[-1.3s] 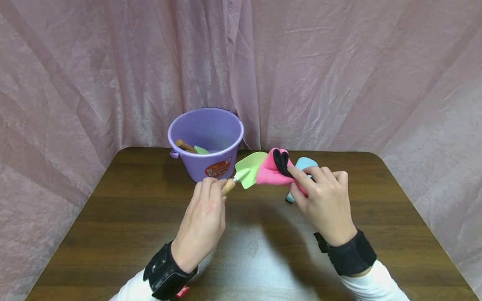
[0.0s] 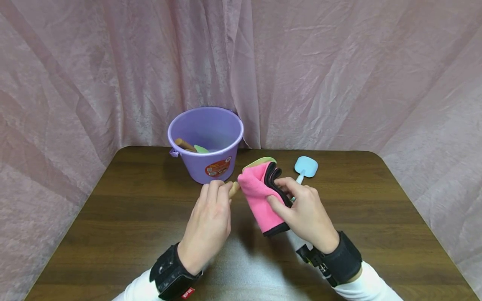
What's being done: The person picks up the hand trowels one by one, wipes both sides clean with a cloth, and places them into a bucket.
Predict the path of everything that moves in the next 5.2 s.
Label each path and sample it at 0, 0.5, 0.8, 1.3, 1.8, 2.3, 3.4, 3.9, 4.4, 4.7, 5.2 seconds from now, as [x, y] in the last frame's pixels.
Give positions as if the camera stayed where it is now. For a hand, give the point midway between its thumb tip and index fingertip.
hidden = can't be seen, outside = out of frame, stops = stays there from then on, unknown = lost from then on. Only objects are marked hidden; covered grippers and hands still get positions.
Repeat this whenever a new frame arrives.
green trowel with wooden handle: [246, 171] [248, 179] [248, 178] [248, 176] [246, 175] [242, 171] [238, 170] [236, 186] [238, 190] [242, 193] [255, 183]
pink cloth with black trim: [264, 196] [277, 180] [284, 175] [290, 169] [292, 163] [286, 166] [266, 178] [259, 182] [261, 181] [264, 178] [282, 171]
left hand: [227, 192] [229, 193] [228, 192] [227, 191] [226, 190] [224, 187] [226, 189] [234, 195] [237, 201] [239, 203] [241, 200]
right hand: [268, 191] [283, 179] [291, 174] [300, 168] [301, 167] [295, 171] [276, 186] [274, 187] [278, 184] [280, 180] [291, 172]

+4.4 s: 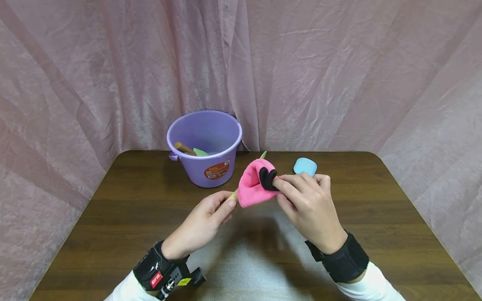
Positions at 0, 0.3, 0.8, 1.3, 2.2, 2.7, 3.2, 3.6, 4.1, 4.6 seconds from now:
green trowel with wooden handle: [236, 192] [240, 195] [253, 185] [254, 183] [251, 181] [250, 179] [249, 179] [246, 184] [243, 176] [244, 174]
pink cloth with black trim: [258, 183] [262, 180] [280, 173] [289, 173] [289, 173] [288, 172] [280, 171] [266, 170] [260, 184] [261, 186]
right hand: [276, 185] [278, 181] [289, 173] [295, 167] [294, 168] [293, 168] [286, 174] [279, 179] [277, 183] [275, 182]

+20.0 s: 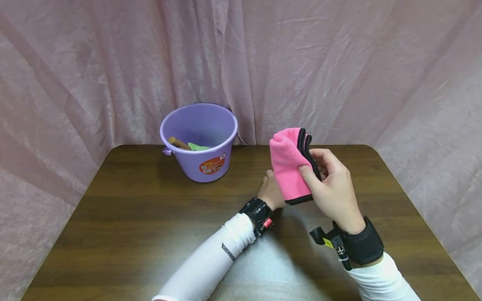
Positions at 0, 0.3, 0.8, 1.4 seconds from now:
left hand: [285, 186] [278, 184] [255, 175] [239, 170]

